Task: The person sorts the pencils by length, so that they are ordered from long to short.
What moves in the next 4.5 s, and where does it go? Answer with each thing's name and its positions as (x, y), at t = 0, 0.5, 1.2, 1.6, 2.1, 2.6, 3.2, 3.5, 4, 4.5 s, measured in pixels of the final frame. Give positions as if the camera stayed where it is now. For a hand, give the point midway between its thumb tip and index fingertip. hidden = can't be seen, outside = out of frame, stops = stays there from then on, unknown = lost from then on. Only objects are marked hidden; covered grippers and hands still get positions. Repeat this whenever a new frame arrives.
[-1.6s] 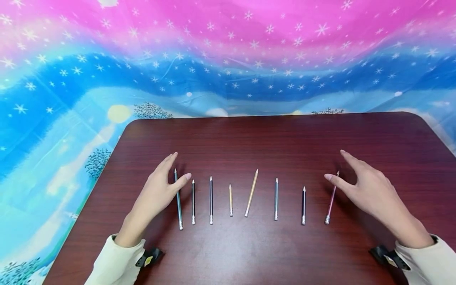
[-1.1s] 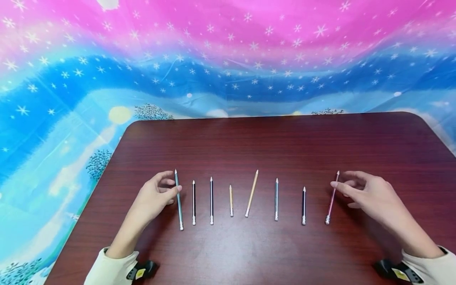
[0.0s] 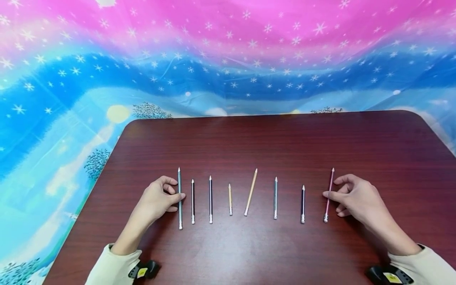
long teal pencil: (180, 199) (180, 198) (178, 198) (178, 196) (177, 194) (172, 174) (171, 151) (174, 143) (177, 139) (178, 137)
pink pencil: (329, 195) (329, 195) (333, 195) (335, 196) (334, 192) (322, 181) (301, 165) (289, 161) (277, 156) (270, 154)
left hand: (183, 192) (183, 192) (180, 192) (178, 192) (178, 188) (175, 169) (175, 144) (177, 137) (180, 133) (181, 131)
right hand: (332, 190) (332, 191) (336, 191) (336, 192) (334, 187) (325, 176) (302, 160) (291, 156) (280, 152) (272, 151)

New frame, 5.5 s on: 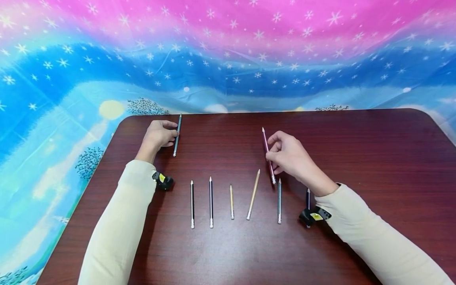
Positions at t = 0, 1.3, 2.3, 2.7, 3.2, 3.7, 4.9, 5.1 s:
pink pencil: (269, 155) (251, 152) (207, 141) (198, 136) (193, 136) (190, 136) (188, 137) (186, 137)
right hand: (270, 151) (253, 148) (208, 137) (200, 132) (194, 132) (193, 131) stops

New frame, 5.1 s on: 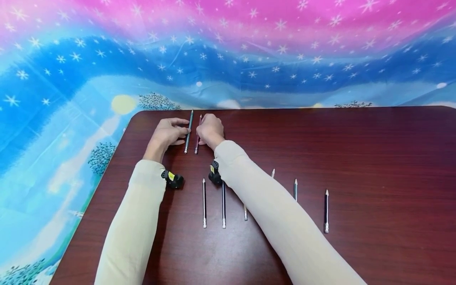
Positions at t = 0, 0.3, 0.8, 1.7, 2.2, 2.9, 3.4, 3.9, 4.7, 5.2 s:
left hand: (191, 124) (191, 124) (191, 124) (191, 124) (191, 124) (190, 123) (182, 127) (186, 140) (208, 175) (218, 188)
right hand: (202, 128) (201, 128) (199, 128) (199, 129) (198, 129) (199, 127) (210, 120) (242, 134) (275, 171) (274, 187)

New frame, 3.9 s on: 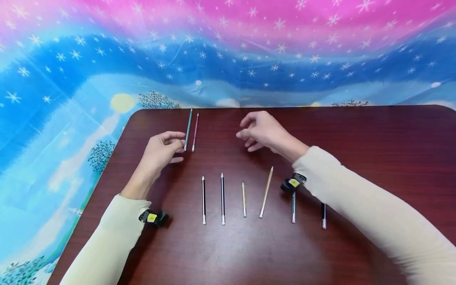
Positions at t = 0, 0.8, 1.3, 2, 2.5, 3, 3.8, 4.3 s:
left hand: (186, 139) (208, 173) (217, 186) (222, 188) (227, 187) stops
right hand: (241, 132) (273, 169) (272, 184) (269, 181) (265, 180) (267, 180) stops

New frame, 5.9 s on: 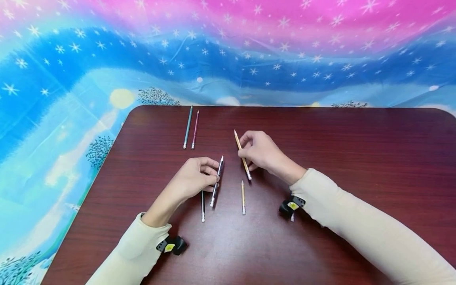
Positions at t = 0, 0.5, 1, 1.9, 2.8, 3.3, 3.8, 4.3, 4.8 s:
long yellow pencil: (242, 155) (224, 138) (212, 131) (204, 129) stops
long dark navy pencil: (217, 181) (209, 173) (205, 170) (200, 167) stops
left hand: (221, 174) (212, 166) (208, 163) (202, 159) stops
right hand: (242, 151) (224, 134) (212, 127) (205, 126) stops

